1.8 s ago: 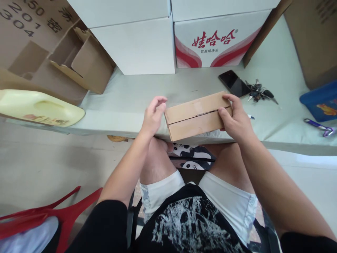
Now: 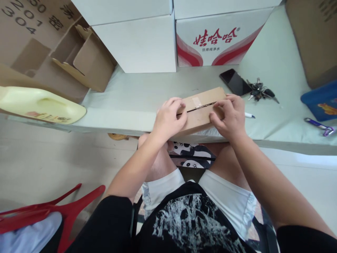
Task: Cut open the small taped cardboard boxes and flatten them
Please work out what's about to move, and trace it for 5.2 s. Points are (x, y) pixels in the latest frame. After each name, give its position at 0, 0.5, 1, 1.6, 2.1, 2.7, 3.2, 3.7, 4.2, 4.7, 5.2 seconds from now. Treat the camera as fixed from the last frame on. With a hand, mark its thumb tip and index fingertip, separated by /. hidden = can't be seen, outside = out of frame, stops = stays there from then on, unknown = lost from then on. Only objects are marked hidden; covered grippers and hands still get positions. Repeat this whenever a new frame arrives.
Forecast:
small taped cardboard box: (201, 110) (201, 109) (201, 109) (202, 109) (201, 109) (205, 108) (206, 111) (208, 110) (205, 111) stops
white pen-style cutter: (247, 115) (247, 115) (247, 115) (247, 115) (247, 115) (247, 115) (237, 112) (284, 97) (244, 88) (227, 90) (227, 88)
left hand: (183, 113)/(186, 109) (187, 116)/(187, 109) (186, 113)/(187, 107) (187, 113)/(188, 107) (198, 128)/(203, 111) (196, 128)/(203, 112) stops
right hand: (210, 113)/(213, 106) (203, 111)/(200, 106) (204, 109)/(203, 111) (204, 118)/(203, 116) (203, 115)/(198, 106) (206, 121)/(200, 109) (232, 114)/(236, 115) (303, 82)/(284, 85) (223, 90)/(222, 93) (213, 89)/(210, 98) (207, 90)/(208, 98)

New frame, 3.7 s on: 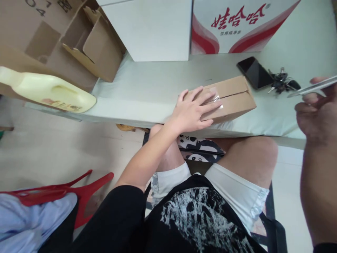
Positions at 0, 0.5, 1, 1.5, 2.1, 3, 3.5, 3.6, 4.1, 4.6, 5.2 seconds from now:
small taped cardboard box: (224, 101) (221, 101) (219, 102) (218, 102) (216, 101) (215, 102) (214, 102) (215, 102) (217, 100) (224, 100) (220, 100)
white pen-style cutter: (316, 86) (276, 72) (254, 76) (253, 73) (253, 72) (251, 72) (256, 69) (256, 69) (284, 64) (262, 107) (294, 108)
right hand: outside/(317, 73) (247, 77)/(244, 80) (233, 76)/(228, 87) (226, 78)/(226, 87) (224, 80)/(226, 90) (227, 84)/(227, 91) (227, 80)/(230, 85) (229, 81)/(229, 86) (248, 76)/(252, 72) (253, 117)/(260, 113) (242, 100)/(240, 95)

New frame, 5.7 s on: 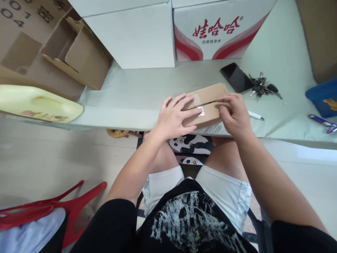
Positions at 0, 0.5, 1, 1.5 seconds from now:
small taped cardboard box: (204, 106) (204, 107) (203, 108) (202, 114)
left hand: (193, 126)/(200, 111) (194, 126)/(201, 115) (193, 122)/(195, 101) (168, 123)/(168, 119)
right hand: (221, 108)/(216, 101) (221, 108)/(216, 105) (223, 109)/(219, 104) (226, 125)/(234, 111)

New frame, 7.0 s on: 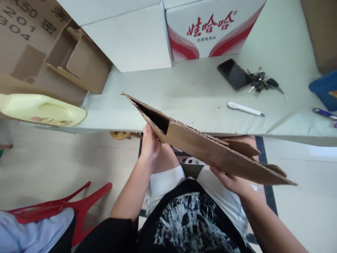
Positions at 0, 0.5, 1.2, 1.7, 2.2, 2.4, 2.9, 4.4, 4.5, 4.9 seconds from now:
small taped cardboard box: (208, 146) (254, 109) outside outside (276, 10) stops
small taped cardboard box: (81, 64) (81, 64) (81, 64) (81, 64) (81, 64) (81, 64) (81, 64) hidden (94, 93) (152, 96)
left hand: (149, 122)/(155, 123) (184, 110)/(179, 105) (217, 97)/(216, 89) (217, 99)/(218, 92) (218, 100)/(219, 92) (209, 95)/(214, 93) (150, 103)/(152, 98) unknown

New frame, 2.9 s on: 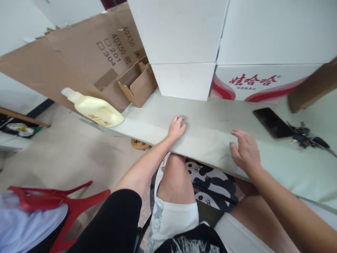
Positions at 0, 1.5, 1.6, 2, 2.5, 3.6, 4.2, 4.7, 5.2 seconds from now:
small taped cardboard box: (139, 86) hidden (145, 109) (196, 124) (221, 136) (222, 136) (218, 141) stops
right hand: (228, 140)/(228, 132) (202, 147)/(202, 141) (202, 147)/(202, 141) (218, 143)/(218, 137) (265, 145)/(249, 134) (239, 146)/(263, 125) (241, 156)/(241, 138) (243, 158)/(250, 134) (242, 156)/(238, 139)

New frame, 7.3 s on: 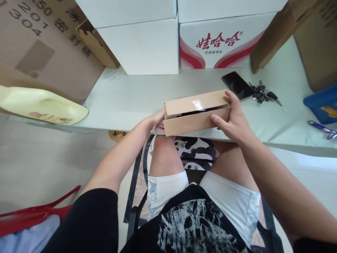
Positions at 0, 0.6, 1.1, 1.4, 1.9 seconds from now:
small taped cardboard box: (197, 113) (194, 110) (193, 109) (193, 109) (189, 110)
left hand: (176, 106)/(176, 118) (177, 105)/(181, 99) (183, 101)/(182, 97) (183, 102)/(182, 97) (182, 105)/(184, 98)
right hand: (210, 118)/(222, 91) (205, 113)/(216, 90) (197, 103)/(200, 100) (194, 102)/(198, 101) (194, 106)/(197, 110)

